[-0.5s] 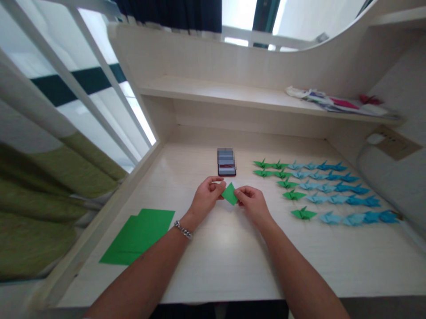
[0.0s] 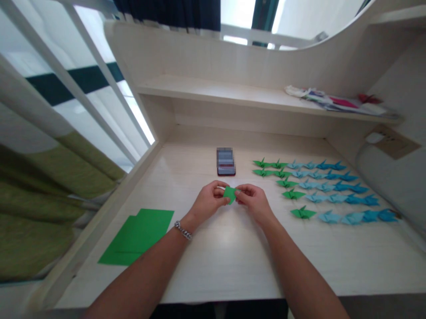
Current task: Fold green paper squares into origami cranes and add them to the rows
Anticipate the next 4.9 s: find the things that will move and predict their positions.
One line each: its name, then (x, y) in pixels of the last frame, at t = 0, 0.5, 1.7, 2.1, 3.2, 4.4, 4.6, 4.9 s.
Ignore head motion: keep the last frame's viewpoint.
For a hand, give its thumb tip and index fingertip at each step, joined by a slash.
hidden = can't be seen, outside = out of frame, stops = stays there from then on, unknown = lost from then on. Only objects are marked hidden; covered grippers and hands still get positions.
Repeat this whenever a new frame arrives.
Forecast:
green folded origami paper: (229, 194) (230, 199) (231, 199) (231, 200) stops
left hand: (232, 201)/(228, 188) (234, 200)/(232, 197) (233, 200)/(234, 201) (233, 199)/(234, 197) (234, 202)/(234, 199) (232, 195)/(232, 192) stops
right hand: (235, 193)/(235, 191) (235, 199)/(237, 197) (238, 197)/(239, 192) (238, 197)/(239, 193) (235, 199)/(235, 199) stops

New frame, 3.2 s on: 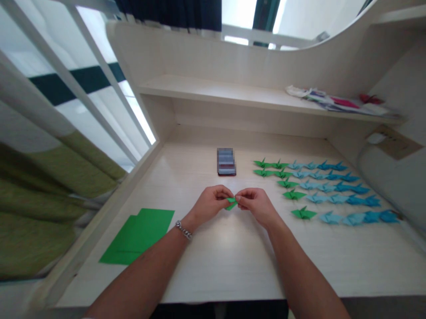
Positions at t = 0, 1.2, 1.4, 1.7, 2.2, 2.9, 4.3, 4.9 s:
left hand: (235, 202)/(235, 199) (232, 195)/(233, 192) (231, 193)/(232, 190) (232, 196)/(231, 190) (231, 194)/(230, 199) (231, 194)/(229, 200) (233, 200)/(232, 203) (233, 201)/(234, 205)
right hand: (236, 199)/(235, 199) (232, 199)/(233, 201) (233, 198)/(233, 200) (233, 198)/(233, 201) (235, 197)/(234, 201) (236, 194)/(237, 200) (243, 204)/(239, 206) (235, 199)/(236, 202)

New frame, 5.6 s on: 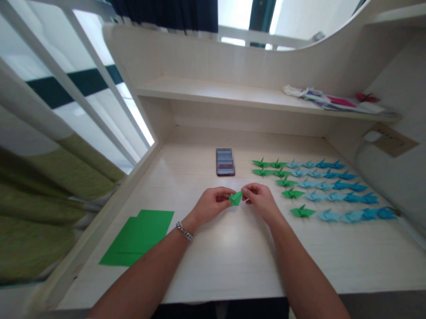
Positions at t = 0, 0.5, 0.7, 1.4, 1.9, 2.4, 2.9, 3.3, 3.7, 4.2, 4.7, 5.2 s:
green folded origami paper: (236, 198) (231, 190) stops
left hand: (234, 204)/(237, 195) (229, 190)/(228, 192) (228, 188)/(227, 191) (232, 191)/(227, 192) (229, 188)/(230, 189) (227, 187)/(228, 189) (229, 194)/(229, 189) (226, 188)/(225, 184) (226, 186)/(226, 188) (227, 189)/(228, 187) (227, 190)/(229, 188) (227, 190)/(232, 183)
right hand: (242, 190)/(241, 193) (227, 198)/(235, 181) (234, 191)/(231, 186) (239, 189)/(238, 190) (240, 190)/(234, 189) (240, 191)/(233, 187) (234, 194)/(232, 189) (231, 193)/(232, 196) (229, 196)/(228, 194) (230, 191)/(225, 194) (229, 195)/(224, 202) (238, 189)/(229, 190)

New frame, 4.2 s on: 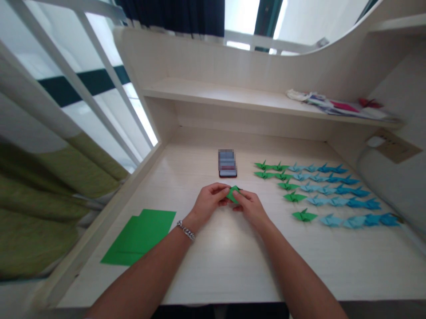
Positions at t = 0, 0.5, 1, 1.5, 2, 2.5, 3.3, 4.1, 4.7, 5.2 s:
left hand: (230, 191)/(230, 188) (229, 192)/(232, 189) (230, 192)/(235, 185) (235, 193)/(235, 200) (237, 202)/(239, 190) (226, 194)/(230, 190) (230, 194)/(230, 189) (232, 199)/(233, 190) (234, 205)/(234, 189) (233, 195)/(233, 193)
right hand: (233, 193)/(228, 196) (232, 197)/(226, 203) (241, 191)/(232, 192) (237, 197)/(241, 191) (238, 193)/(239, 191) (229, 198)/(230, 194) (231, 196)/(230, 200) (231, 198)/(232, 193) (235, 195)/(232, 190) (232, 196)/(229, 193)

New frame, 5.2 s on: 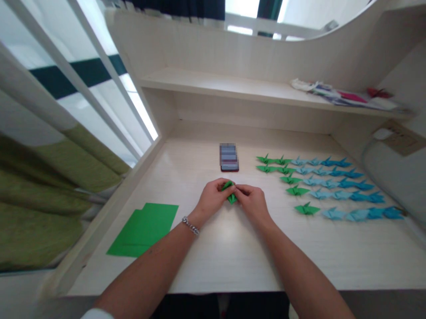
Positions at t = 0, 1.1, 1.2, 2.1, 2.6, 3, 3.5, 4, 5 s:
left hand: (235, 189)/(235, 187) (235, 189)/(235, 187) (234, 188)/(234, 187) (233, 190)/(233, 191) (233, 188)/(232, 190) (227, 179)/(230, 184) (238, 198)/(237, 187) (237, 191)/(238, 184) (233, 189)/(234, 182)
right hand: (235, 190)/(231, 187) (234, 191)/(230, 191) (233, 192)/(230, 193) (231, 196)/(230, 197) (232, 195)/(230, 196) (232, 195)/(230, 198) (237, 189)/(233, 186) (239, 189)/(235, 184) (240, 188)/(236, 183)

